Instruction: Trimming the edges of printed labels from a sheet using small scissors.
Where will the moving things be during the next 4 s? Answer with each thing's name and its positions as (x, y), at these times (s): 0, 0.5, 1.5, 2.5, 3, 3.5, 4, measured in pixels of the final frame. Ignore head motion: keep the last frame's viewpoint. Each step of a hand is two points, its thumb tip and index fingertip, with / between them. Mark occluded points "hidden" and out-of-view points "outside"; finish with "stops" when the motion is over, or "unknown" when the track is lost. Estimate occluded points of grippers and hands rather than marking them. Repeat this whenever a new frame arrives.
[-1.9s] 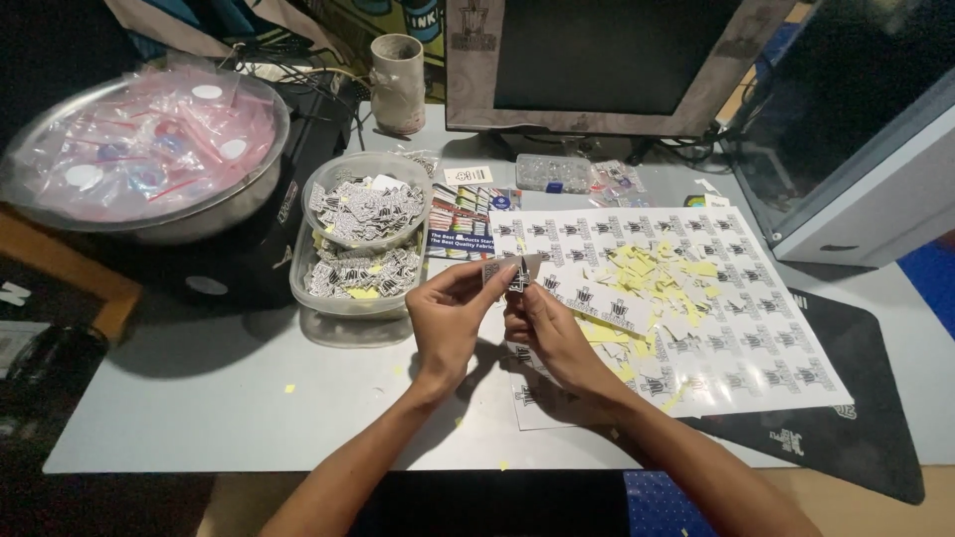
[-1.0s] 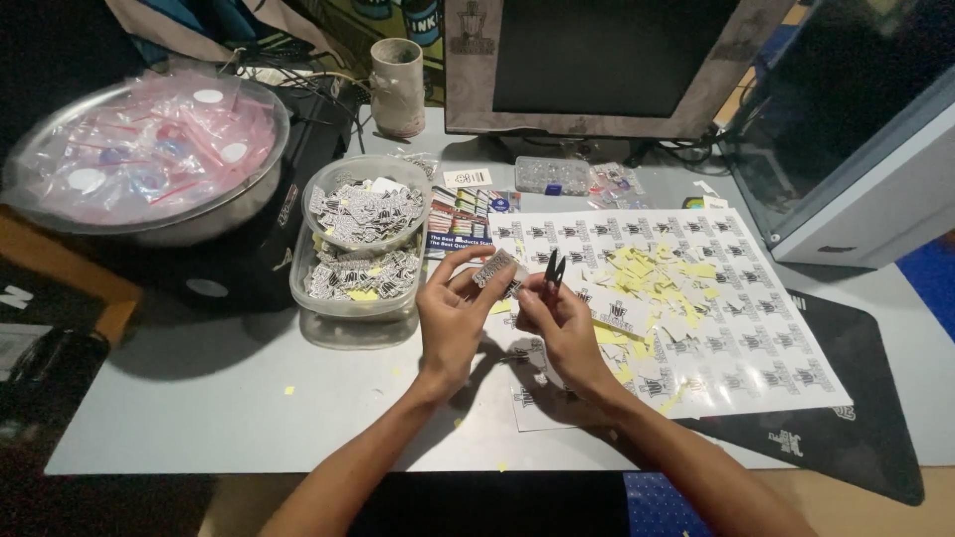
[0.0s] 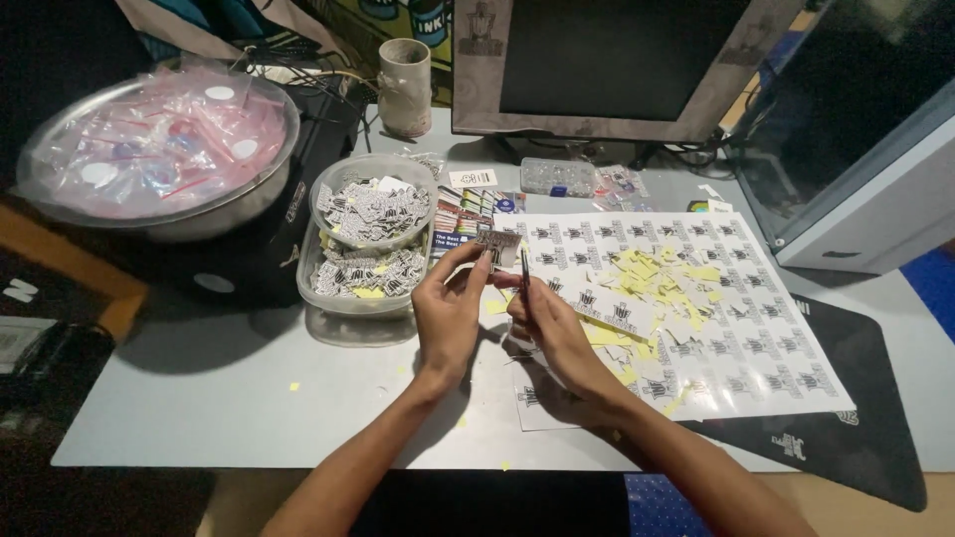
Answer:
left hand: (484, 259)/(481, 242) (502, 267)/(493, 251) (504, 264)/(500, 259) stops
right hand: (530, 286)/(489, 287) (521, 295)/(493, 319) (521, 294)/(505, 320) stops

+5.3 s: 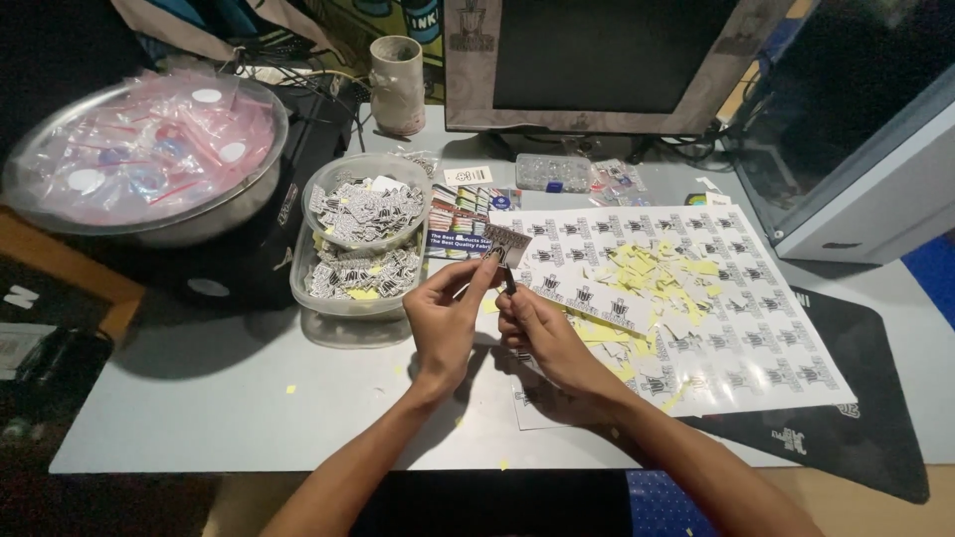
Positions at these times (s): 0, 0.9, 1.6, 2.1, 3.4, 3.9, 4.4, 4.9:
small black thread snips: (507, 279) (512, 278) (561, 272) (561, 272) (516, 282) stops
black-and-white printed label: (506, 246) (485, 239) (517, 265) (516, 268) stops
left hand: (495, 260)/(494, 260) (478, 256)/(476, 249) (513, 274)/(509, 264) (520, 281)/(512, 266) (505, 276)/(496, 263) stops
right hand: (515, 295)/(502, 320) (522, 288)/(502, 314) (533, 282)/(525, 277) (537, 279)/(523, 275) (525, 293)/(499, 315) (525, 291)/(503, 312) (528, 290)/(511, 311) (528, 291)/(513, 313)

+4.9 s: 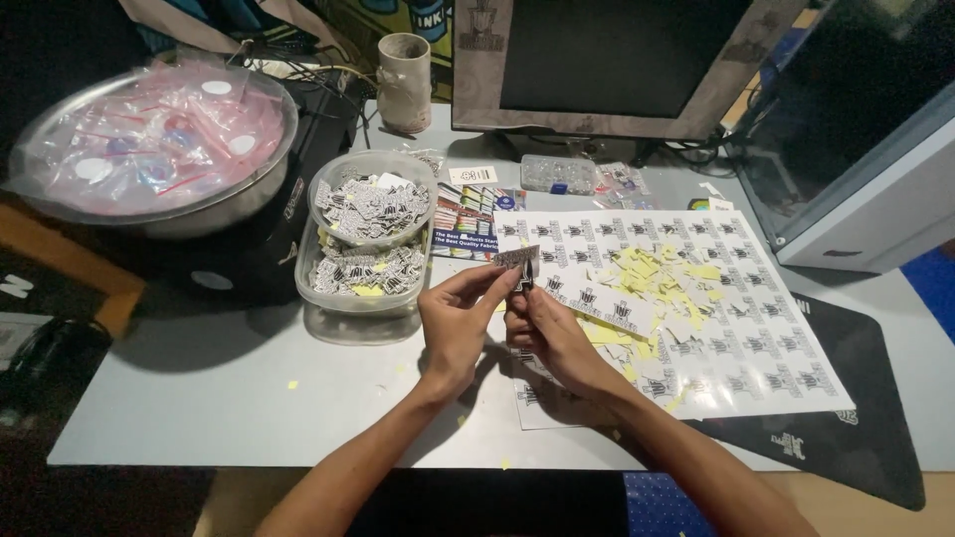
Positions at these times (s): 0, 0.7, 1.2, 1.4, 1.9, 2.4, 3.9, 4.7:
right hand: (535, 291)/(519, 312) (533, 290)/(510, 311) (533, 293)/(505, 308) (534, 291)/(509, 309) (527, 297)/(496, 310) (523, 296)/(501, 317) (523, 298)/(491, 298) (524, 300)/(495, 291)

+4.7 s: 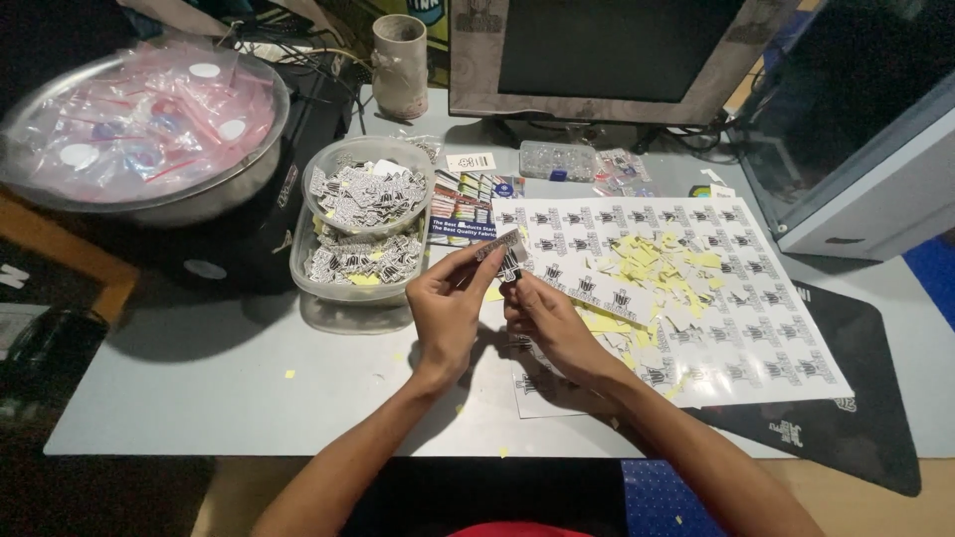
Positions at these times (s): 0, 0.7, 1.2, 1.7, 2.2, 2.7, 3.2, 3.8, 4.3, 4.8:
small black thread snips: (516, 268) (517, 268) (516, 268) (516, 268) (516, 268) (539, 260) (562, 258) (548, 249) (528, 264) (528, 267)
black-and-white printed label: (504, 252) (505, 252) (505, 251) (504, 250) (504, 251) (498, 249) (518, 272) (521, 261) (513, 255) (517, 268)
left hand: (504, 255)/(493, 240) (504, 255)/(492, 240) (504, 256)/(493, 241) (501, 253)/(492, 239) (502, 253)/(493, 241) (497, 251)/(486, 227) (510, 258)/(510, 241) (511, 260)/(507, 242) (505, 255)/(493, 238) (522, 267)/(508, 249)
right hand: (523, 288)/(493, 280) (525, 291)/(501, 275) (521, 290)/(496, 274) (523, 287)/(493, 274) (522, 287)/(492, 288) (537, 277)/(508, 278) (533, 270)/(524, 267) (551, 265)/(519, 256) (537, 275)/(500, 276) (535, 281)/(502, 263)

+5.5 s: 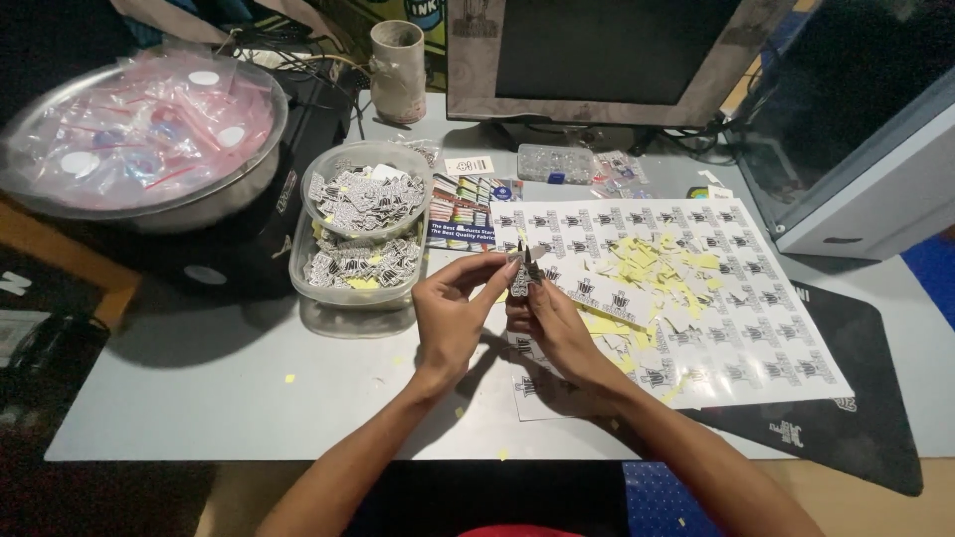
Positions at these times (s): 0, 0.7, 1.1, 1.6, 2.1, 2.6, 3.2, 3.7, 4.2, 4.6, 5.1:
small black thread snips: (530, 268) (531, 269) (531, 268) (551, 254) (559, 269) (565, 266) (512, 271) stops
black-and-white printed label: (519, 274) (518, 275) (519, 275) (523, 272) (507, 267) (507, 260) (487, 257) stops
left hand: (521, 270)/(509, 254) (520, 271)/(508, 254) (519, 270)/(507, 255) (519, 268)/(505, 252) (499, 252)/(484, 235) (514, 264)/(500, 249) (492, 256)/(487, 240) (499, 255)/(495, 244) stops
right hand: (534, 288)/(503, 280) (534, 284)/(501, 290) (533, 283)/(499, 296) (560, 268)/(525, 260) (523, 284)/(515, 282) (532, 276)/(521, 279) (517, 282)/(484, 285) (521, 283)/(499, 295) stops

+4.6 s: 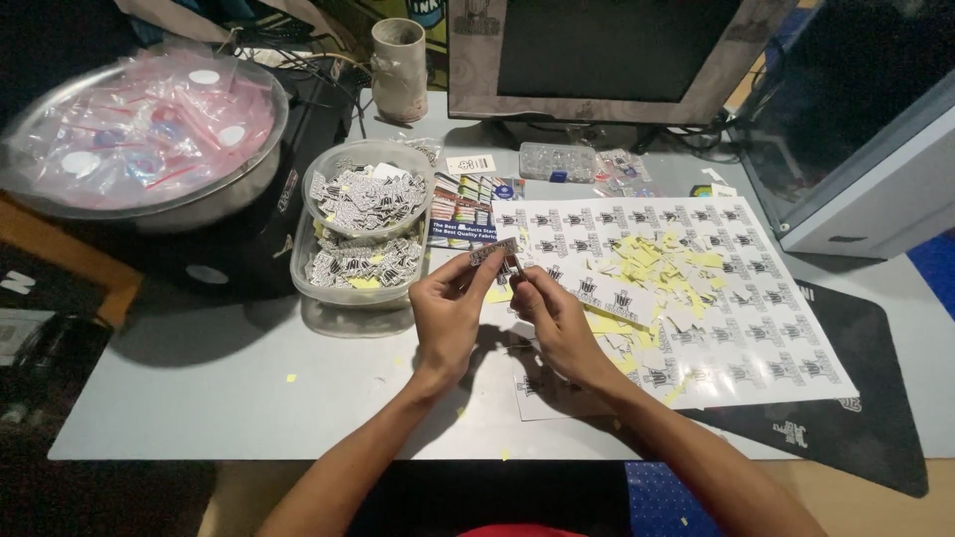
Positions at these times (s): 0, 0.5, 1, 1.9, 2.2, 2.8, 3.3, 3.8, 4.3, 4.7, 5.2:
small black thread snips: (518, 267) (518, 267) (518, 267) (517, 266) (517, 266) (516, 269) (565, 259) (563, 263) (563, 252) (528, 267) (531, 267)
black-and-white printed label: (497, 257) (496, 257) (495, 256) (495, 256) (495, 255) (493, 256) (513, 271) (521, 284) stops
left hand: (506, 254)/(501, 245) (502, 255)/(501, 248) (503, 254)/(502, 248) (503, 252)/(501, 246) (503, 251)/(499, 246) (504, 250)/(500, 244) (527, 267)/(524, 256) (520, 267)/(521, 249) (526, 268)/(517, 250) (514, 265)/(509, 245) (521, 270)/(513, 249)
right hand: (523, 281)/(504, 291) (522, 283)/(504, 294) (519, 283)/(502, 295) (521, 281)/(502, 293) (521, 281)/(502, 293) (516, 284)/(497, 295) (537, 270)/(526, 261) (537, 274)/(526, 267) (549, 264)/(526, 255) (541, 278)/(500, 270) (538, 277)/(495, 273)

